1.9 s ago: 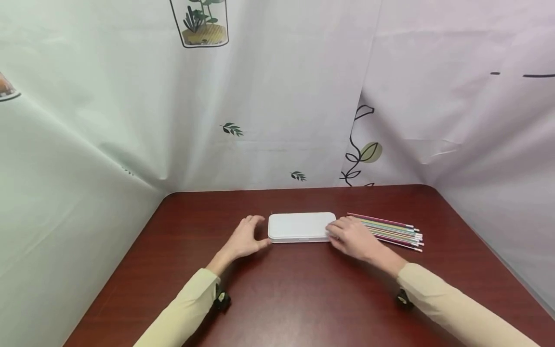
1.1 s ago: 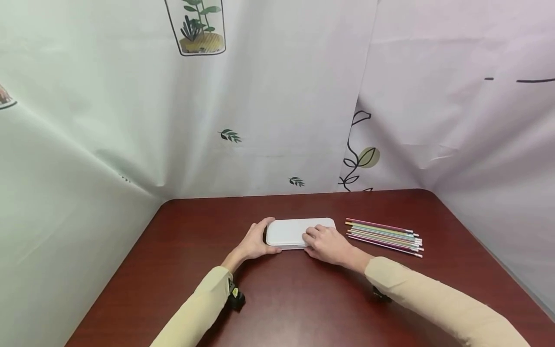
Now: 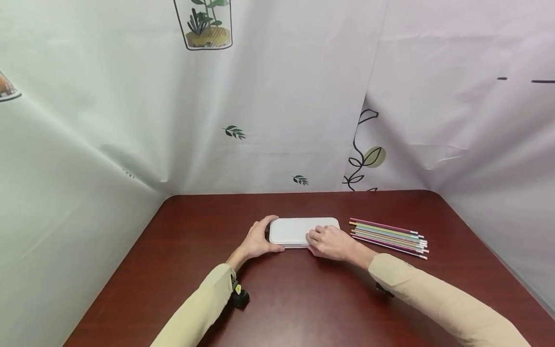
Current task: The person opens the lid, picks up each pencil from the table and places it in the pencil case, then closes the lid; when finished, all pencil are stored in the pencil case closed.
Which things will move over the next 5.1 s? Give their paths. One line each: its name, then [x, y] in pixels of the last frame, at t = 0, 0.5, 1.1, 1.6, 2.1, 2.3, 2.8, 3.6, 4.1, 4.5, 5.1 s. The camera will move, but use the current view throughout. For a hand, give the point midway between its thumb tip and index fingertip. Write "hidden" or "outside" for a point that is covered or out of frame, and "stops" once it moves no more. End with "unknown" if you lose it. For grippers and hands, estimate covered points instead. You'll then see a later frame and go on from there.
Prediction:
right hand: [305, 243] [304, 243] [304, 242] [307, 237] [323, 204] [327, 200] [332, 196] [332, 195] [354, 212] [392, 245] [415, 261]

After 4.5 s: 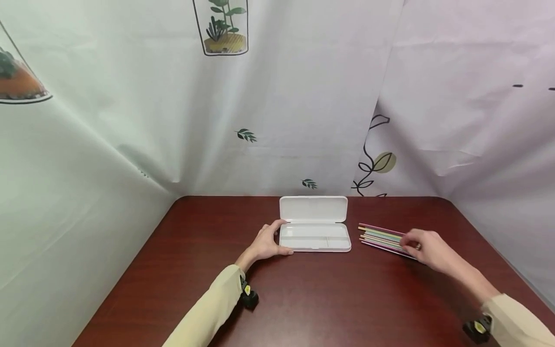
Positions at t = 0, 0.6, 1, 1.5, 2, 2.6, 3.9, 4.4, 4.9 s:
dark blue pencil: [397, 253] [397, 253] [397, 253] [397, 253] [393, 251] [348, 237] [314, 236] stops
right hand: [402, 250] [425, 268] [426, 268] [425, 269] [418, 264] [372, 244] [333, 236] [341, 234] [404, 253]

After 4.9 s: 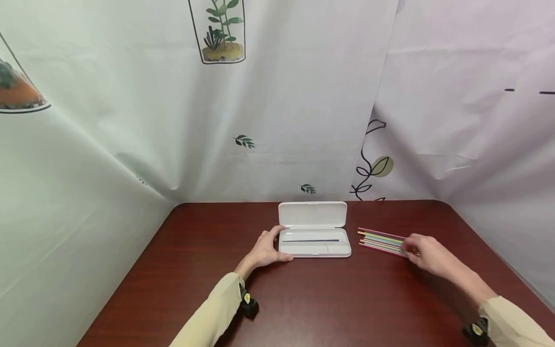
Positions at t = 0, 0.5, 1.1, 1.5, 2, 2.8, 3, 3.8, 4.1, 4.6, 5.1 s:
red and white pencil: [395, 254] [395, 254] [397, 255] [393, 248] [369, 242] [327, 238] [323, 238] [314, 241] stops
right hand: [404, 256] [425, 267] [424, 268] [421, 262] [395, 251] [353, 241] [347, 240] [338, 243] [337, 242] [372, 244] [412, 259]

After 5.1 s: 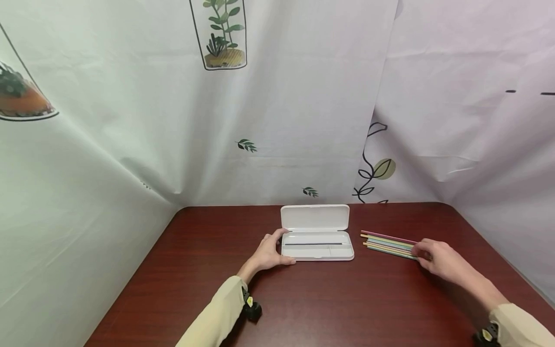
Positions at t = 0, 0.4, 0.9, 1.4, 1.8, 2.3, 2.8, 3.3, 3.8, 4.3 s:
teal green pencil: [401, 255] [401, 255] [402, 255] [401, 256] [399, 255] [384, 248] [355, 241] [334, 239] [321, 238] [315, 242]
right hand: [416, 262] [426, 265] [426, 267] [426, 268] [424, 266] [405, 255] [377, 246] [354, 242] [340, 242] [334, 243]

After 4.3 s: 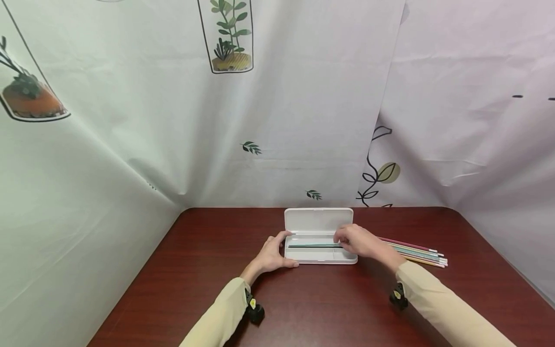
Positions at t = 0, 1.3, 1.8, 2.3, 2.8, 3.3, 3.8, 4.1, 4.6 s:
yellow pencil: [408, 257] [408, 257] [408, 257] [403, 257] [402, 256] [402, 257] [394, 253] [386, 251] [370, 247]
right hand: [337, 246] [410, 261] [423, 267] [425, 267] [425, 268] [424, 268] [416, 263] [407, 259] [392, 253]

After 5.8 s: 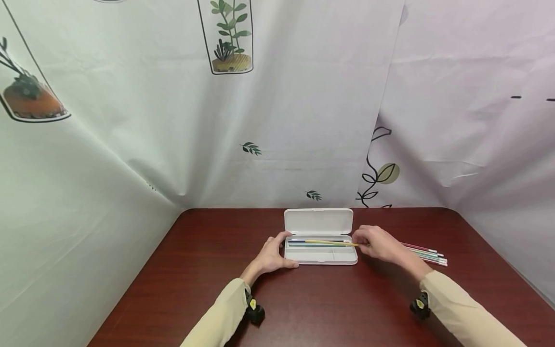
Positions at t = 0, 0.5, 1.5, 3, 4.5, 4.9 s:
yellow pencil: [335, 243] [323, 243] [317, 247] stops
right hand: [355, 248] [344, 247] [337, 248] [423, 265] stops

